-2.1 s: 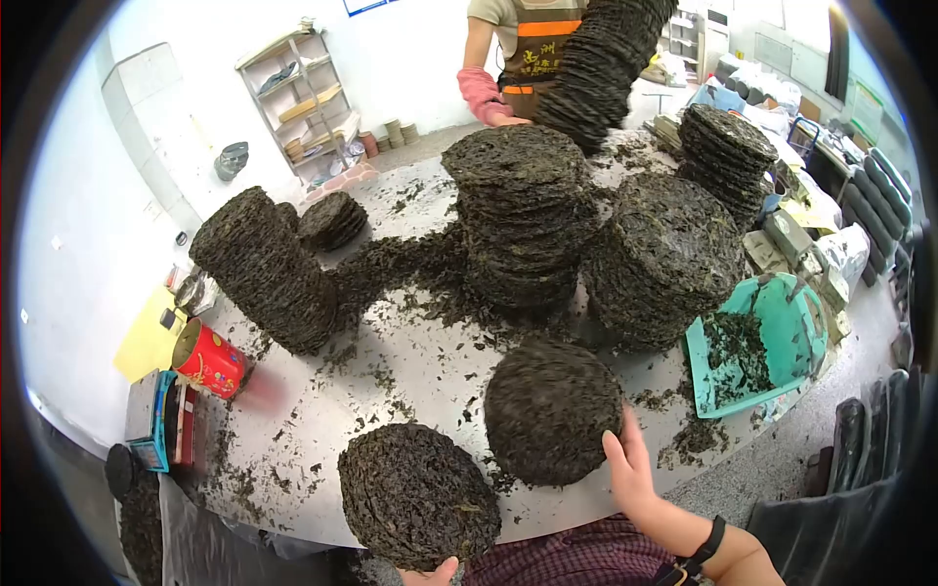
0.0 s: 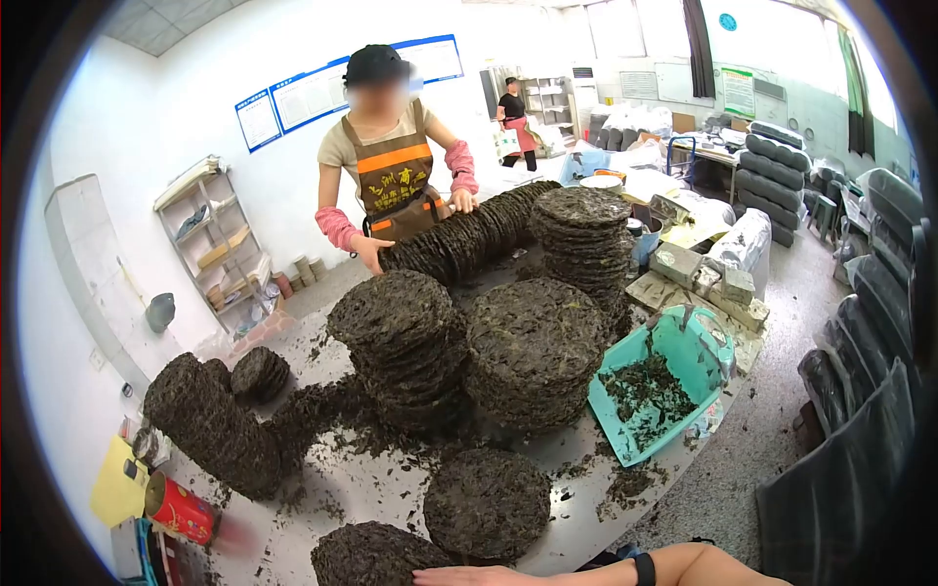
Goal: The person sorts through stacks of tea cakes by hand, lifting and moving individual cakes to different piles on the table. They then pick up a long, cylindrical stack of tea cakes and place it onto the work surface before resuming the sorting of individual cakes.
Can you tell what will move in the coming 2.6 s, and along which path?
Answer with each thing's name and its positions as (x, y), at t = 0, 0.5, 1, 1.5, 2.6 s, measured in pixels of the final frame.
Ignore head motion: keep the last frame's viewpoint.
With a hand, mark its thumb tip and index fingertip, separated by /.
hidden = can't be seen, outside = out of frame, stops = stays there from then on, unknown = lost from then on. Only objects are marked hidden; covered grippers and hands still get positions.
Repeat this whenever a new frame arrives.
round dark tea cake: hidden hidden (392, 554) (458, 512) hidden

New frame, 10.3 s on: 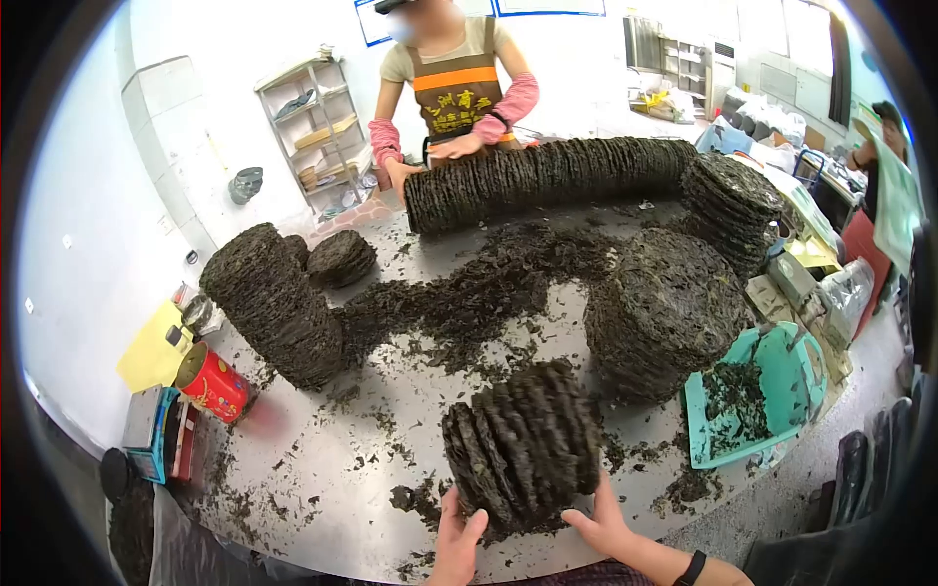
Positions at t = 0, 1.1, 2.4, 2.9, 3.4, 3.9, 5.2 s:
short stack of tea cakes: (523, 447) (524, 439) (521, 351) (511, 340) (535, 328) (627, 326) (627, 326)
medium stack of tea cakes: (665, 315) (665, 315) (662, 305) (623, 265) (602, 232) (621, 216) (621, 216)
left hand: (480, 508)/(455, 481) (497, 505)/(486, 498) (504, 423)/(474, 398) (492, 395)/(452, 370) (518, 398)/(490, 371) (594, 409)/(579, 370) (599, 555)/(585, 519)
right hand: (562, 510)/(590, 458) (539, 491)/(554, 434) (658, 401)/(694, 370) (625, 352)/(659, 319) (618, 313)/(647, 284) (657, 468)/(672, 438) (619, 527)/(627, 503)

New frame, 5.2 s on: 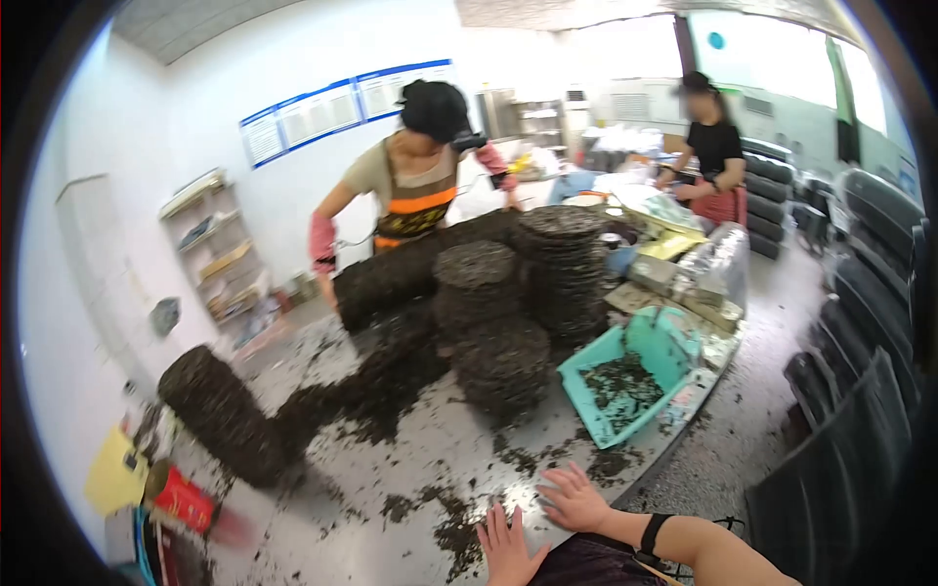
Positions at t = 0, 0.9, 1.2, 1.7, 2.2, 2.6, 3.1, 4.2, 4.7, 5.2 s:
tall cylindrical stack of tea cakes: (223, 416) (223, 416) (223, 416) (223, 416) (223, 416) (223, 416) (229, 420) hidden hidden (279, 377)
left hand: (543, 537)/(512, 509) (538, 454)/(521, 422) (530, 460)/(533, 438) (398, 523)/(375, 502) (394, 478)/(371, 474) (274, 474)/(266, 480) (233, 475)/(244, 479) unknown
right hand: (549, 510)/(543, 488) (552, 503)/(552, 476) (550, 504)/(551, 479) (552, 502)/(554, 481) (549, 505)/(548, 484) (543, 497)/(540, 478) (338, 418)/(321, 391) unknown

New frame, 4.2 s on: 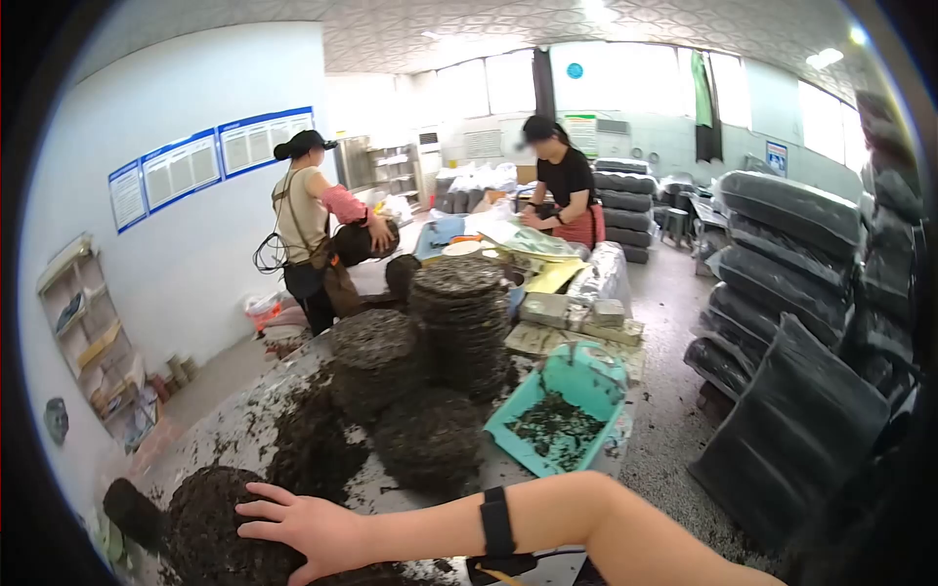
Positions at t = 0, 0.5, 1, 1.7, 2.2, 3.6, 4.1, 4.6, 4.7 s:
tall cylindrical stack of tea cakes: hidden hidden (199, 515) (407, 558) outside outside stops
round dark tea cake: hidden hidden hidden hidden hidden (472, 533) (498, 517) (498, 517) hidden
round dark tea cake: hidden hidden hidden hidden hidden outside outside (494, 533) (503, 525)

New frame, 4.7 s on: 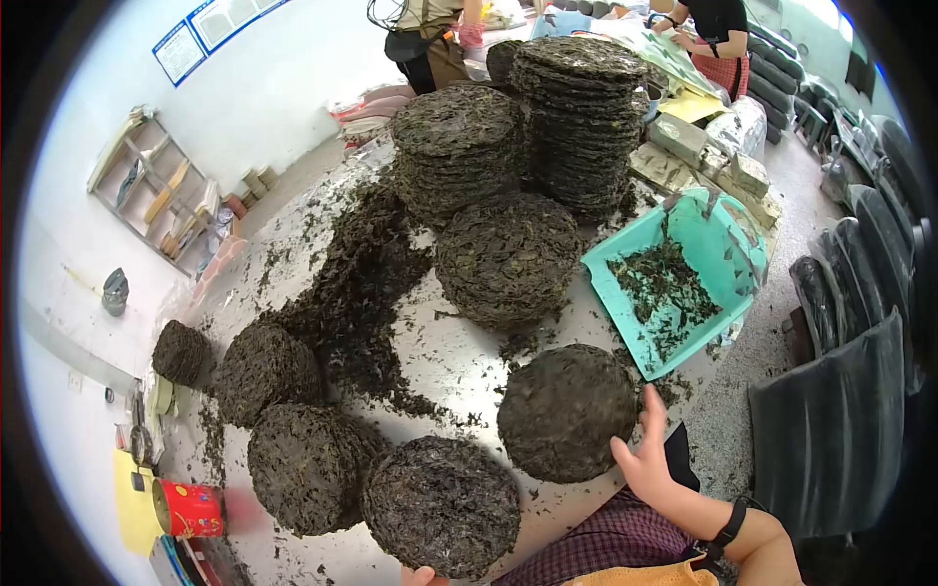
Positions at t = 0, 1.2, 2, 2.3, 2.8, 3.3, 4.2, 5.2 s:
round dark tea cake: hidden (423, 513) (548, 449) (588, 408) (588, 408) hidden hidden hidden
round dark tea cake: hidden hidden (443, 507) (452, 501) (550, 444) (595, 414) hidden hidden
round dark tea cake: hidden hidden hidden hidden (440, 512) (457, 508) (586, 407) hidden
round dark tea cake: hidden hidden hidden hidden hidden hidden (442, 500) (627, 415)
left hand: (434, 564)/(432, 533) (491, 564)/(454, 538) (489, 572)/(458, 545) (488, 582)/(458, 551) (499, 578)/(472, 542) (496, 579)/(480, 540) (442, 561)/(425, 535) (509, 427)/(495, 414)
right hand: (617, 443)/(636, 395) (549, 517)/(535, 471) (599, 495)/(595, 439) (567, 527)/(564, 464) (606, 502)/(607, 444) outside/(498, 525) (666, 417)/(670, 387) (692, 411)/(690, 395)

